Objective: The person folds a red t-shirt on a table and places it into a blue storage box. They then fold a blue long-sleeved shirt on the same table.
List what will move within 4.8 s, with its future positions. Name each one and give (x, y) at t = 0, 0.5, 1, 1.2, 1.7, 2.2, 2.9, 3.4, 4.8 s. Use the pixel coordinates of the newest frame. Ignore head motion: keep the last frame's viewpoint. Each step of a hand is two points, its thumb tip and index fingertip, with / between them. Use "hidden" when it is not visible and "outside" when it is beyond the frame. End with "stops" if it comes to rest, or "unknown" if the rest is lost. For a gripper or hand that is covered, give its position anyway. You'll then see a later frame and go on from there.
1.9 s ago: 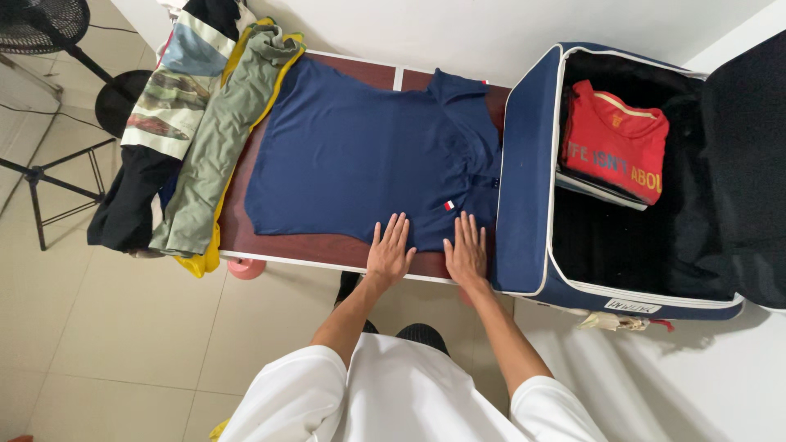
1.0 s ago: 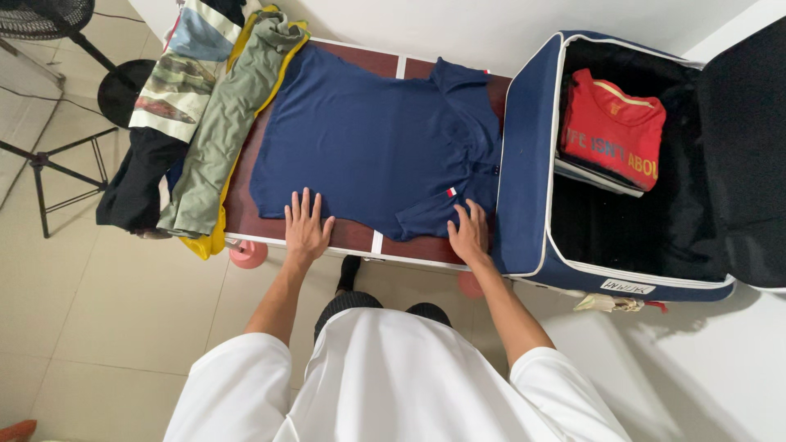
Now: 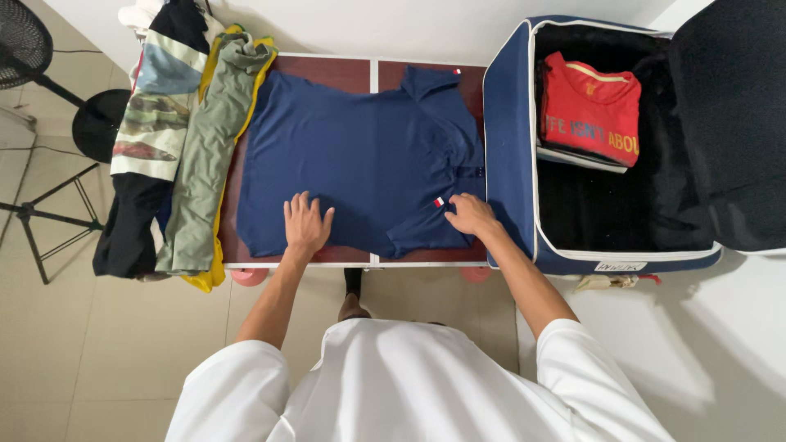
navy blue polo shirt: (364, 166) (364, 166) (364, 166) (364, 166) (374, 165) (366, 152) (364, 149) (365, 149) (378, 121)
left hand: (331, 210)/(315, 201) (390, 131)/(380, 122) (418, 92)/(413, 82) (426, 86)/(422, 71) (421, 80)/(425, 71) (422, 76)/(428, 71) (407, 107)/(412, 104) (406, 117)/(410, 96) (418, 114)/(415, 88)
right hand: (448, 214)/(452, 200) (430, 145)/(436, 122) (419, 123)/(425, 92) (416, 122)/(425, 91) (416, 118)/(427, 90) (422, 109)/(433, 89) (451, 121)/(453, 122) (455, 136)/(467, 132) (442, 120)/(459, 101)

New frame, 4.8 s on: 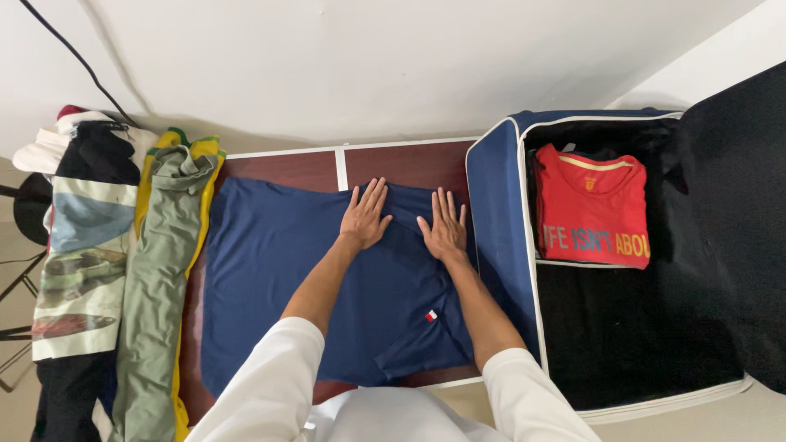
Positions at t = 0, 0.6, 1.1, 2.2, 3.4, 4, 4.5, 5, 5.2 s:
left hand: (391, 217)/(383, 186) (313, 219)/(293, 197) (340, 213)/(317, 188) (264, 260)/(242, 235) (318, 301)/(311, 268) (263, 329)/(237, 305) (308, 357)/(297, 333) (267, 392)/(259, 372) (263, 397)/(256, 378)
right hand: (419, 218)/(437, 192) (424, 210)/(438, 185) (413, 207)/(427, 179) (388, 238)/(396, 210) (376, 296)/(389, 268) (394, 310)/(405, 285) (439, 339)/(444, 320) (454, 349)/(454, 334) (456, 350)/(453, 333)

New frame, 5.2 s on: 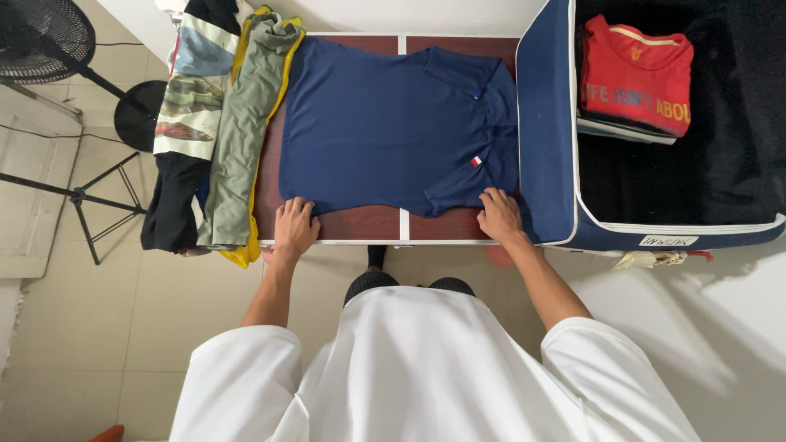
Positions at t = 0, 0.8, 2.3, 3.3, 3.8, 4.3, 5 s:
navy blue polo shirt: (399, 126) (398, 128) (401, 107) (398, 94) stops
left hand: (316, 217)/(312, 202) (307, 213)/(306, 210) (308, 152)/(307, 152) (313, 119)/(312, 106) (401, 150)/(399, 124) (382, 148)/(376, 121) (328, 148)/(316, 122)
right hand: (483, 210)/(482, 196) (486, 204)/(487, 202) (493, 161)/(492, 159) (485, 128)/(487, 119) (402, 154)/(405, 128) (415, 158)/(419, 127) (462, 150)/(469, 129)

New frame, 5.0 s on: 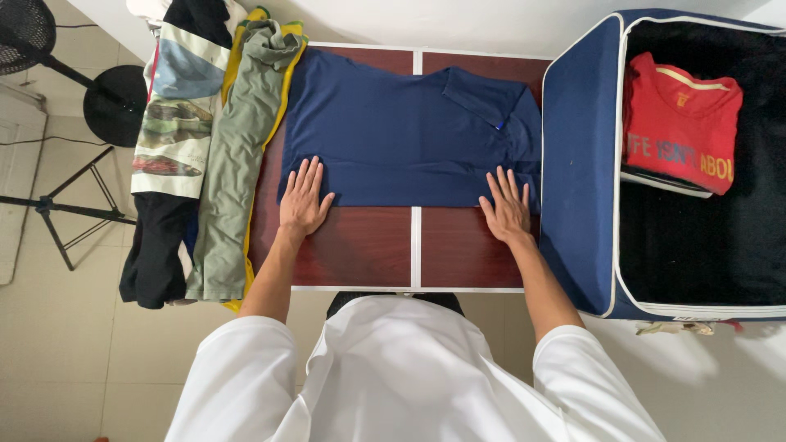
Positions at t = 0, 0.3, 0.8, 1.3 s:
navy blue polo shirt: (411, 135) (410, 137) (411, 161) (410, 191)
left hand: (333, 193)/(319, 162) (332, 194)/(318, 163) (331, 220)/(316, 190) (330, 250)/(314, 219)
right hand: (481, 197)/(490, 172) (478, 199)/(488, 175) (479, 223)/(490, 197) (480, 252)/(491, 225)

